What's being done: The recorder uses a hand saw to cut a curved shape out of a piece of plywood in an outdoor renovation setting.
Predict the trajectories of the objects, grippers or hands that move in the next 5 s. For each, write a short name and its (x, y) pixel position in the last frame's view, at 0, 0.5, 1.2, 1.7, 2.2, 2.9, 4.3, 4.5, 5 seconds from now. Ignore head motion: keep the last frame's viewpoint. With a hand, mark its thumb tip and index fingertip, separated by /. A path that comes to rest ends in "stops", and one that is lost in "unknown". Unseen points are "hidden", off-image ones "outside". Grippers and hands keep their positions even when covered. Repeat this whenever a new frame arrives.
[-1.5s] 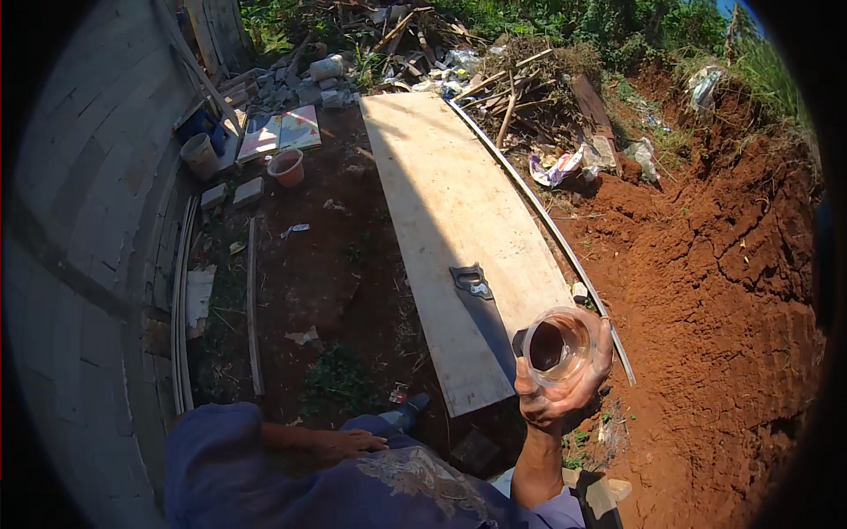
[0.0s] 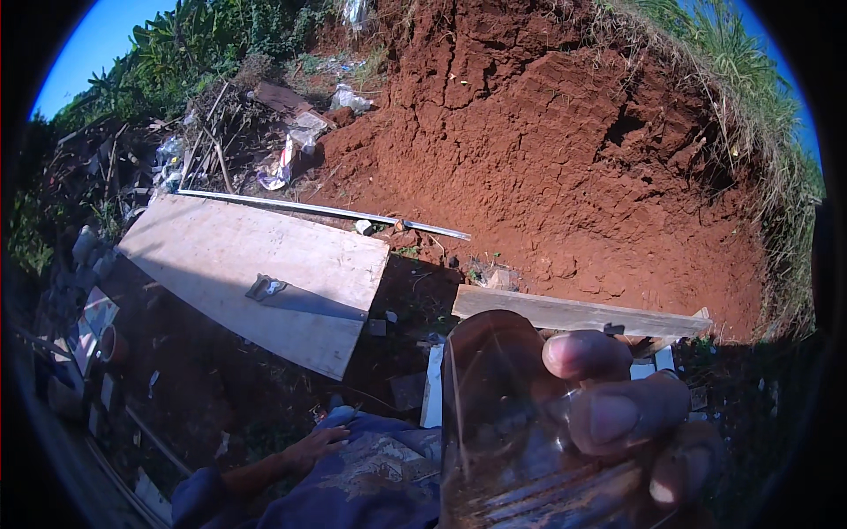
clear plastic cup of coffee: (516, 423) (535, 398) (476, 406) (523, 446) (516, 437) hidden hidden hidden hidden
left hand: (332, 463)/(344, 446) (331, 472)/(345, 453) (294, 514)/(307, 498) (313, 517)/(326, 486) unknown
right hand: outside/(684, 506) (720, 512)/(702, 499) (461, 416)/(501, 387) (512, 441)/(533, 440) (506, 438)/(534, 432) (410, 391)/(422, 379) (194, 302)/(199, 299) (166, 311)/(173, 309) (138, 295)/(141, 295)

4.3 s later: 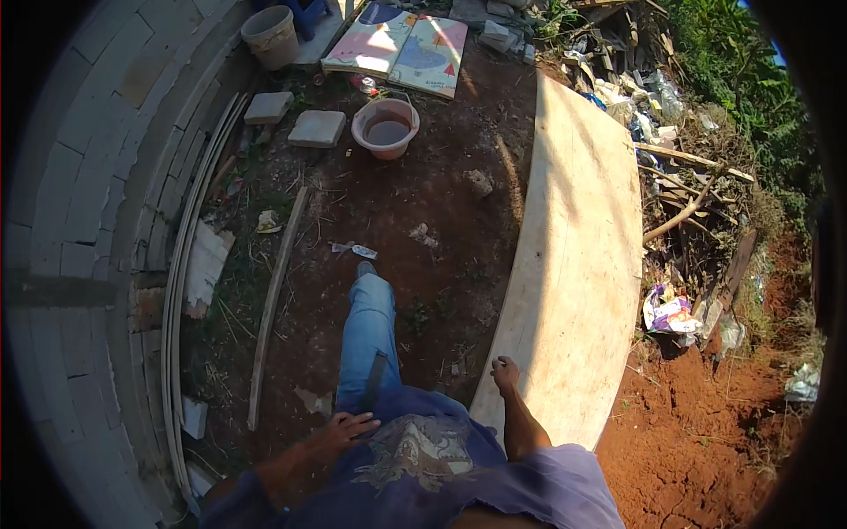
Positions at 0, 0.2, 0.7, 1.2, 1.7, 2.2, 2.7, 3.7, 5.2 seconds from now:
left hand: (353, 446)/(379, 439) (323, 422)/(354, 405) (367, 180)/(382, 183) (436, 60)/(451, 59) (438, 4)/outside outside outside outside outside
right hand: (498, 362)/(504, 359) (478, 336)/(483, 337) (495, 217)/(496, 217) (559, 148)/(559, 150) (506, 41)/(505, 48) (487, 21)/(490, 25) (524, 4)/(523, 6) outside outside

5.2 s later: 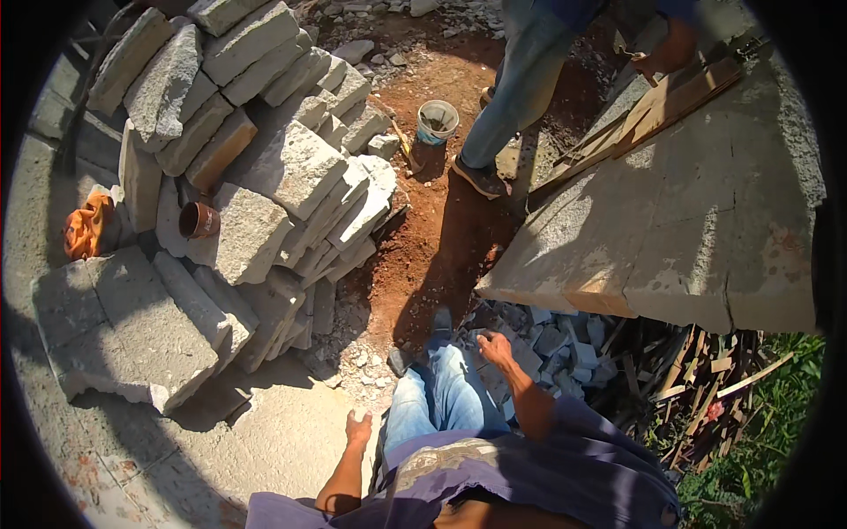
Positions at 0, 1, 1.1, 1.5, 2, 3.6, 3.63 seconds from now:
slim metal hand tool (file or chisel): hidden hidden hidden hidden (448, 125) (446, 406) (430, 409)
left hand: (368, 414)/(349, 412) (314, 158)/(281, 154) (323, 165)/(290, 149) (310, 162)/(260, 172) (317, 166)/(272, 170) (459, 375)/(453, 396) (458, 370)/(449, 389)
right hand: (477, 336)/(481, 337) (450, 165)/(449, 171) (449, 158)/(448, 163) (431, 135)/(431, 123) (445, 125)/(457, 119) (425, 426)/(462, 424) (421, 425)/(450, 418)

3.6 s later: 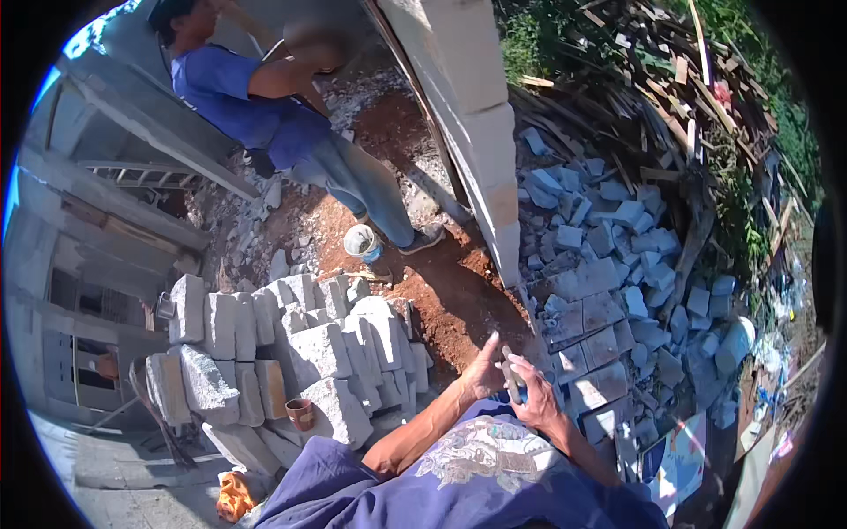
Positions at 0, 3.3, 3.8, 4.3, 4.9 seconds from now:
slim metal hand tool (file or chisel): (511, 377) (742, 396) (742, 423) (741, 445) (743, 490)
left hand: (498, 339)/(516, 354) (743, 398)/(747, 396) (743, 411)/(740, 411) (740, 448)/(739, 447) (742, 492)/(744, 491)
right hand: (517, 392)/(517, 367) (703, 495)/(700, 496) (685, 473)/(682, 476) (714, 511)/(711, 511) outside

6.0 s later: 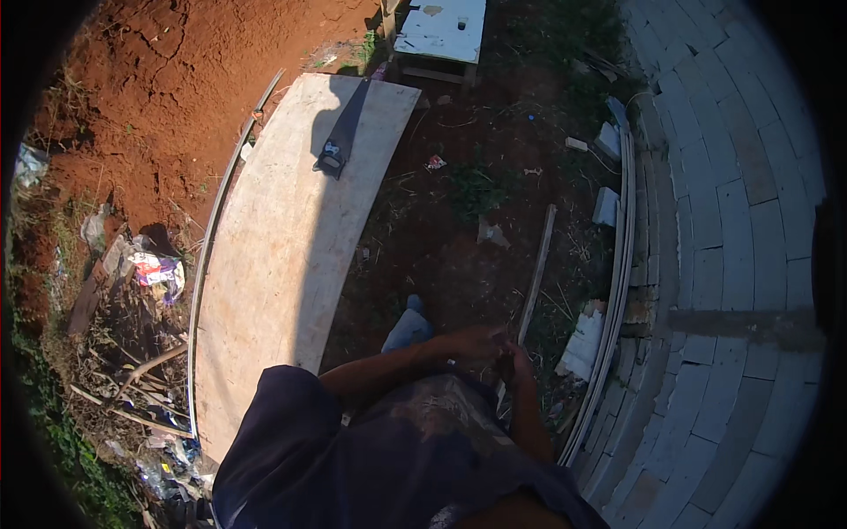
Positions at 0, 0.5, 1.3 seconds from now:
slim metal hand tool (file or chisel): (504, 346) (532, 278) (556, 200)
left hand: (497, 353)/(510, 322) (343, 253)/(334, 259) (416, 184)/(410, 189)
right hand: (515, 345)/(505, 349) (576, 389)/(574, 394) (545, 177)/(547, 178)

